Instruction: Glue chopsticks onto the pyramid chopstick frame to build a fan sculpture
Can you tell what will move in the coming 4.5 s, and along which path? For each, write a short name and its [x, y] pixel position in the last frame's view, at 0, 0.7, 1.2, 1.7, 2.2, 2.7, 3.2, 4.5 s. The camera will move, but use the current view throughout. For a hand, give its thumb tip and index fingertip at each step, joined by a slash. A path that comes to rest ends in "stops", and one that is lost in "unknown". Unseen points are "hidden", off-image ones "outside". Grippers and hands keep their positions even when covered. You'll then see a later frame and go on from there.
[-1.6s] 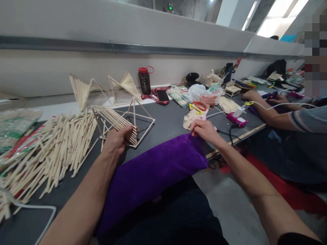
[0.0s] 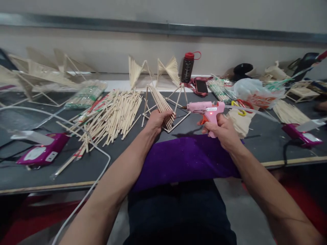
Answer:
pink hot glue gun: [207, 110] [197, 122] [192, 128] [190, 129] [190, 129] [190, 131] [185, 131] hidden
right hand: [206, 123]/[205, 119] [199, 133]/[196, 128] [197, 137]/[194, 124] [196, 138]/[193, 124] [196, 137]/[192, 124] [196, 139]/[193, 125] [194, 138]/[189, 126] unknown

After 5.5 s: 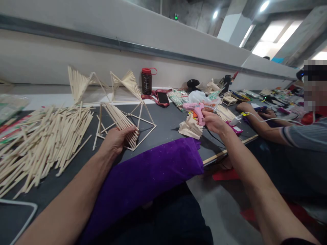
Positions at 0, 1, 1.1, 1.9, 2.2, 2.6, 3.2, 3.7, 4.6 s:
pink hot glue gun: [196, 110] [194, 125] [190, 125] [193, 126] stops
right hand: [202, 122]/[197, 115] [197, 125]/[198, 122] [186, 125]/[184, 123] [138, 133]/[140, 132] [138, 133]/[140, 133] [139, 131]/[140, 132] [138, 134]/[138, 134] stops

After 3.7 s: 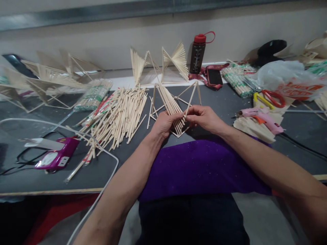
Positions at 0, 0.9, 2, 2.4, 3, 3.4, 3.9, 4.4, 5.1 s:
left hand: [185, 114]/[182, 115] [185, 114]/[182, 115] [185, 116]/[183, 116] [183, 114]/[182, 113] [186, 117]/[184, 116] [187, 116]/[185, 116] [187, 117]/[184, 117] [184, 120]/[183, 119] [184, 123]/[182, 120]
right hand: [185, 118]/[185, 118] [186, 118]/[186, 118] [187, 115]/[186, 115] [187, 115]/[188, 118] [188, 118]/[188, 119] [188, 117]/[189, 119] [188, 120]/[187, 119] [185, 123]/[185, 123] [189, 126]/[186, 126]

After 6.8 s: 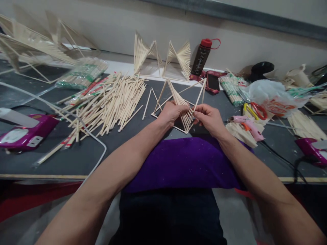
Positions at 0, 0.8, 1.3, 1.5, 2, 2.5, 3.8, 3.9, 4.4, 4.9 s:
pink hot glue gun: [248, 125] [248, 125] [248, 125] [248, 125] [244, 122] [257, 114] [223, 120] [223, 121] [219, 129] [215, 129]
right hand: [193, 113]/[192, 112] [194, 113]/[191, 112] [208, 111]/[203, 109] [256, 115]/[248, 113] [253, 130]/[251, 130] [268, 129]/[271, 122] [221, 131]/[216, 132] [220, 134]/[215, 133] [216, 140]/[216, 125] [213, 140]/[213, 126]

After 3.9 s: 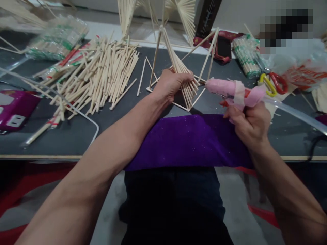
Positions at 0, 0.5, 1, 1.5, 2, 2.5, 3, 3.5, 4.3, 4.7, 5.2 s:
pink hot glue gun: [234, 93] [223, 104] [217, 105] [214, 106] [214, 107] [214, 108] [214, 108] [214, 107] [222, 106] [262, 91] [287, 80]
right hand: [229, 108]/[223, 108] [224, 116]/[225, 97] [220, 116]/[222, 98] [219, 116]/[221, 99] [218, 117]/[219, 101] [218, 118]/[220, 101] [218, 118]/[220, 101] [217, 117]/[219, 100] [224, 117]/[228, 100] [249, 107]/[245, 104] [276, 91]/[272, 93]

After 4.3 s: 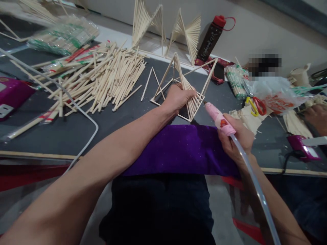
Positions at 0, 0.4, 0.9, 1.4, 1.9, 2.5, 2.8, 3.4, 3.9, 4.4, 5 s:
chopstick pyramid frame with fan: [183, 86] [184, 86] [185, 84] [189, 84] [188, 84] [190, 85] [192, 87] [187, 86] stops
pink hot glue gun: [220, 120] [250, 112] [266, 106] [275, 114] [252, 119] [254, 124] stops
right hand: [220, 130]/[224, 115] [240, 123]/[237, 120] [260, 113]/[257, 114] [273, 112]/[268, 120] [256, 117]/[254, 127] [275, 131]/[269, 128] [270, 133]/[272, 125] [200, 98]/[199, 101] stops

